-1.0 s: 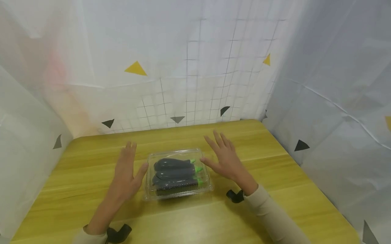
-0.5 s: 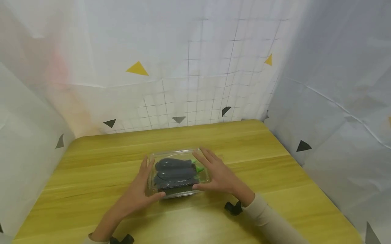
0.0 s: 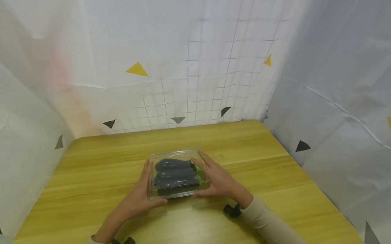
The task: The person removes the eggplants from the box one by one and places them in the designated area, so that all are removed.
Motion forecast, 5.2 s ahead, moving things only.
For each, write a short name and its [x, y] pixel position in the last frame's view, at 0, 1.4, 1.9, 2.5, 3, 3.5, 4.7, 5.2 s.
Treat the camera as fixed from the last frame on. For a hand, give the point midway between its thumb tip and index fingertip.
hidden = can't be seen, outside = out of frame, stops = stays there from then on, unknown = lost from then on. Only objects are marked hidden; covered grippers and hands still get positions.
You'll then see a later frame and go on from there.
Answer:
left hand: [163, 180] [164, 180] [164, 181] [163, 180] [161, 180] [159, 177] [155, 177] [154, 177]

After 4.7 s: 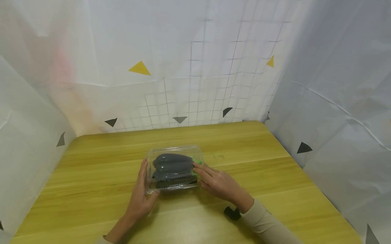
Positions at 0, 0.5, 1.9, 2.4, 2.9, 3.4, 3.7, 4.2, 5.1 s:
left hand: [156, 176] [155, 177] [154, 174] [153, 174] [155, 175] [155, 175] [154, 170] [157, 166] [157, 167]
right hand: [200, 175] [200, 177] [203, 176] [211, 161] [211, 149] [210, 154] [207, 159] [204, 156] [190, 167]

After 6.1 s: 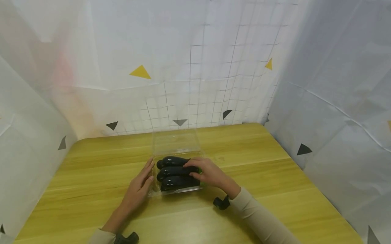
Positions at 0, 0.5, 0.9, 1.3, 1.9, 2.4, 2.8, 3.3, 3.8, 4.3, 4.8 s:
dark purple eggplant: [180, 171] [180, 171] [180, 169] [183, 165] [189, 156] [197, 145] [202, 138] [206, 132] [210, 129] [212, 131] [214, 134]
right hand: [191, 172] [191, 171] [191, 170] [194, 167] [201, 157] [208, 146] [213, 139] [217, 132] [220, 129] [223, 131] [224, 134]

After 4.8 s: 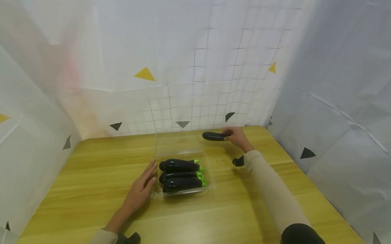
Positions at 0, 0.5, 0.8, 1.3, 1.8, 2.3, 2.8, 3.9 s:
dark purple eggplant: [216, 136] [216, 140] [216, 140] [218, 145] [217, 145] [216, 141] stops
right hand: [227, 137] [227, 141] [227, 140] [227, 139] [226, 140] [226, 138] [227, 138] [214, 135]

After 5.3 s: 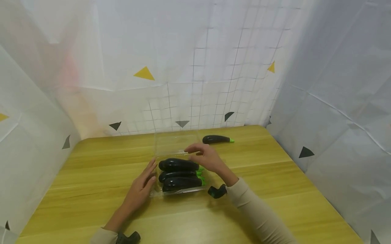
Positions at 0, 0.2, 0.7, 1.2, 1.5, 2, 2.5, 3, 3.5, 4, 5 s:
dark purple eggplant: [182, 165] [182, 165] [182, 165] [182, 165] [182, 165] [181, 163] [180, 160] [180, 158] [182, 156] [184, 155] [187, 152]
right hand: [191, 154] [189, 156] [189, 160] [188, 162] [188, 163] [187, 163] [187, 161] [188, 159] [190, 157] [192, 156] [195, 152]

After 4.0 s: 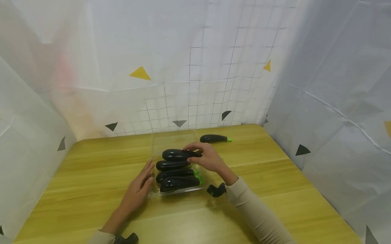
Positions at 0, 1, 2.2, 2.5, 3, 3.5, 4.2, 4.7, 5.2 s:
dark purple eggplant: [181, 155] [184, 152] [196, 143] [203, 141] [209, 139] [213, 137] [215, 139] stops
right hand: [189, 155] [192, 152] [204, 144] [210, 142] [217, 140] [221, 137] [224, 139] [225, 140] [225, 142]

